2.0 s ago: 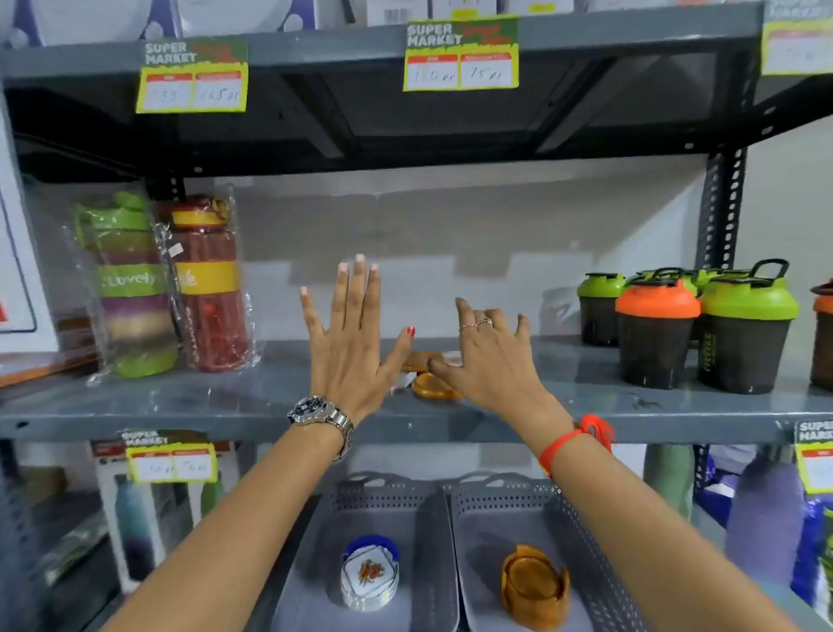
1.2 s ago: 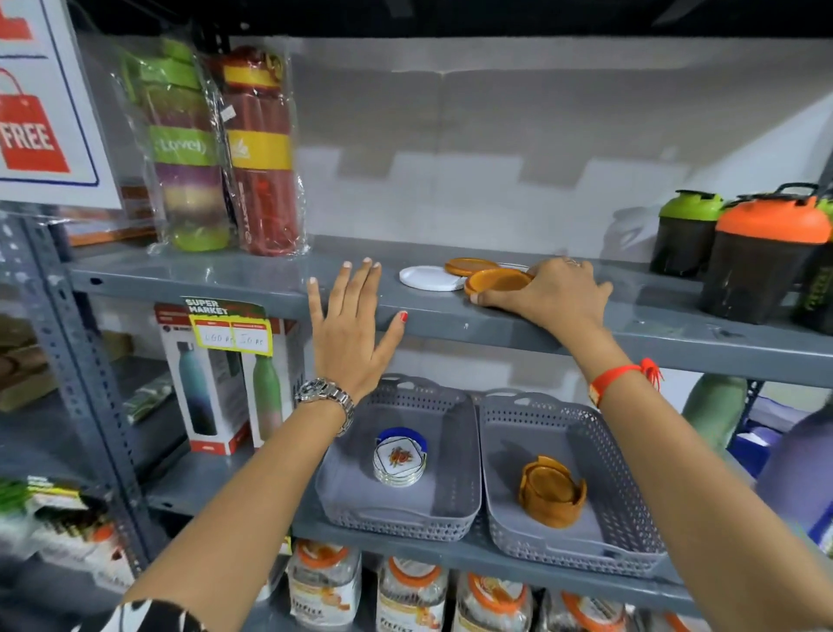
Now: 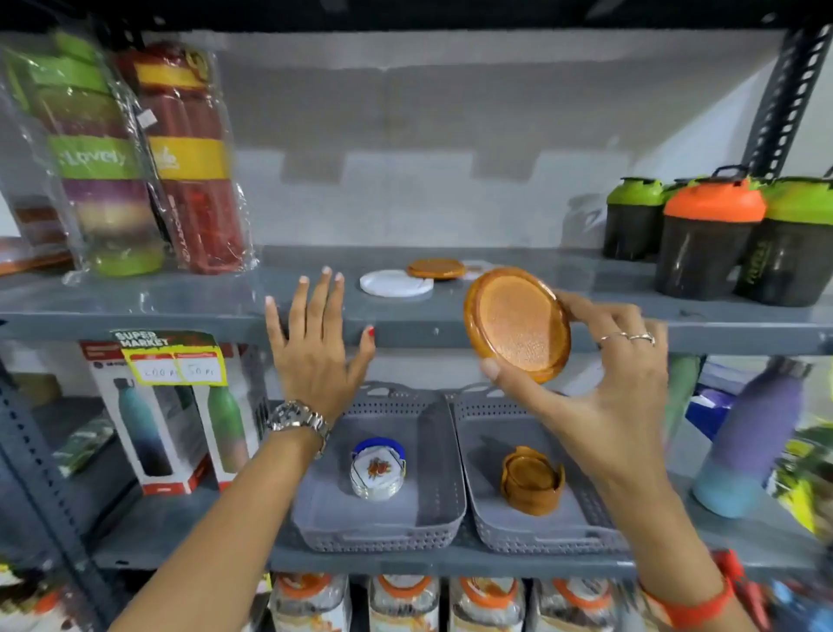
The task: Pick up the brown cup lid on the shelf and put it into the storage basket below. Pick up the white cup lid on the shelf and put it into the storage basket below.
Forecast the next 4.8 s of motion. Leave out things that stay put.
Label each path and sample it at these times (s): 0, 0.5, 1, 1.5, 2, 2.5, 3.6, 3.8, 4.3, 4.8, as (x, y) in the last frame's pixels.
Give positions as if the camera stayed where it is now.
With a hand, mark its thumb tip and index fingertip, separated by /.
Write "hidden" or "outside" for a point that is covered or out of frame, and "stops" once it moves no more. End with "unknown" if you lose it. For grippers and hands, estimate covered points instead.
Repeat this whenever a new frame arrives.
round brown cup lid: (517, 326) (538, 467) (528, 468) (519, 462) (519, 462) (519, 462) hidden hidden hidden hidden
round brown cup lid: (436, 268) (436, 268) (436, 268) (436, 268) (431, 269) (426, 210) (466, 412) (508, 446) (522, 464) (523, 464)
left hand: (364, 317)/(334, 272) (366, 319)/(353, 274) stops
right hand: (490, 366)/(543, 301) (522, 474)/(570, 465) (515, 476)/(550, 472) (504, 335)/(509, 359) (409, 270)/(454, 255) (399, 233)/(464, 194) (437, 448)/(501, 387) (484, 466)/(541, 441) (505, 468)/(549, 462) (495, 422)/(499, 411)

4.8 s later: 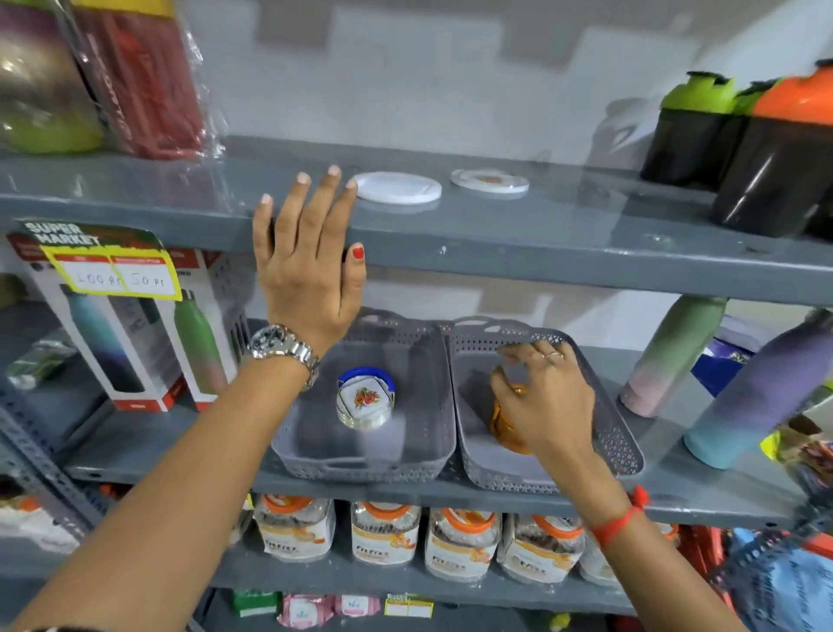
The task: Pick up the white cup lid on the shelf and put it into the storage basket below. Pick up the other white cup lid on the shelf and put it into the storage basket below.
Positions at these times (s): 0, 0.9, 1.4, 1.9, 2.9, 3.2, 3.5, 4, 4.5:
white floral cup lid: (396, 188) (397, 180) (459, 119) (506, 45) (403, 388) (376, 401) (366, 414) (363, 405) (359, 394)
right hand: (499, 364)/(503, 352) (367, 189)/(436, 180) (410, 163)/(554, 62) (431, 146)/(546, 5) (441, 393)/(389, 389) (398, 390)/(369, 400) (384, 413)/(354, 414) (370, 408)/(362, 394) (364, 404)/(360, 392)

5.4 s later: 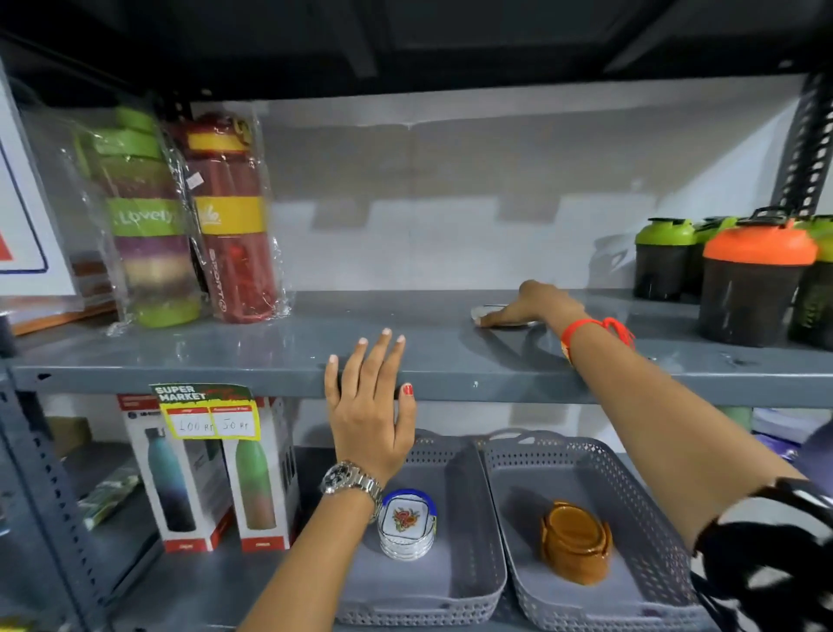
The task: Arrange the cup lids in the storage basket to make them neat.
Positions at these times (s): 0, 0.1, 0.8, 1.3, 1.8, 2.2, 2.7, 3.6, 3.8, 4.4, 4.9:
white floral cup lid: (500, 315) (499, 315) (502, 268) (541, 224) (592, 214) (534, 346) (411, 534) (402, 520) (408, 521) (404, 520) (404, 515)
left hand: (403, 375)/(395, 332) (404, 375)/(395, 332) (402, 376)/(392, 331) (404, 376)/(393, 331) (405, 371)/(394, 329) (404, 376)/(394, 333) (405, 377)/(393, 332) (405, 374)/(391, 331) (390, 443)/(369, 401) (362, 467)/(386, 487) (364, 483)/(400, 499)
right hand: (468, 323)/(517, 310) (469, 320)/(520, 306) (464, 303)/(547, 237) (483, 276)/(619, 181) (670, 217)/(496, 227) (645, 372)/(513, 319) (396, 546)/(438, 560) (375, 539)/(428, 488) (417, 489)/(441, 494) (398, 553)/(413, 523) (414, 554)/(415, 522)

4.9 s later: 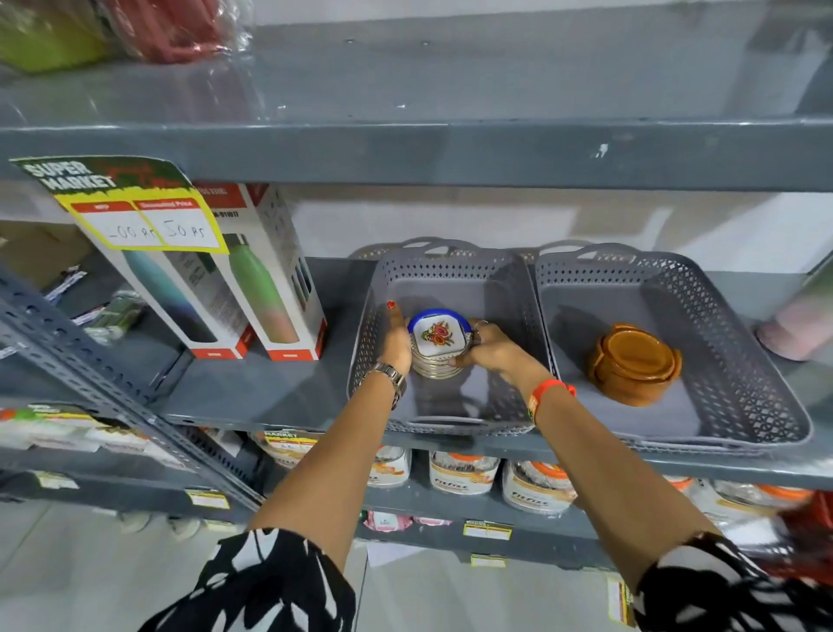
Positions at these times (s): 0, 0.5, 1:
left hand: (392, 301)/(434, 317) (536, 289)/(547, 290) (615, 304)/(621, 339)
right hand: (449, 372)/(450, 340) (645, 314)/(663, 325) (658, 339)/(671, 351)

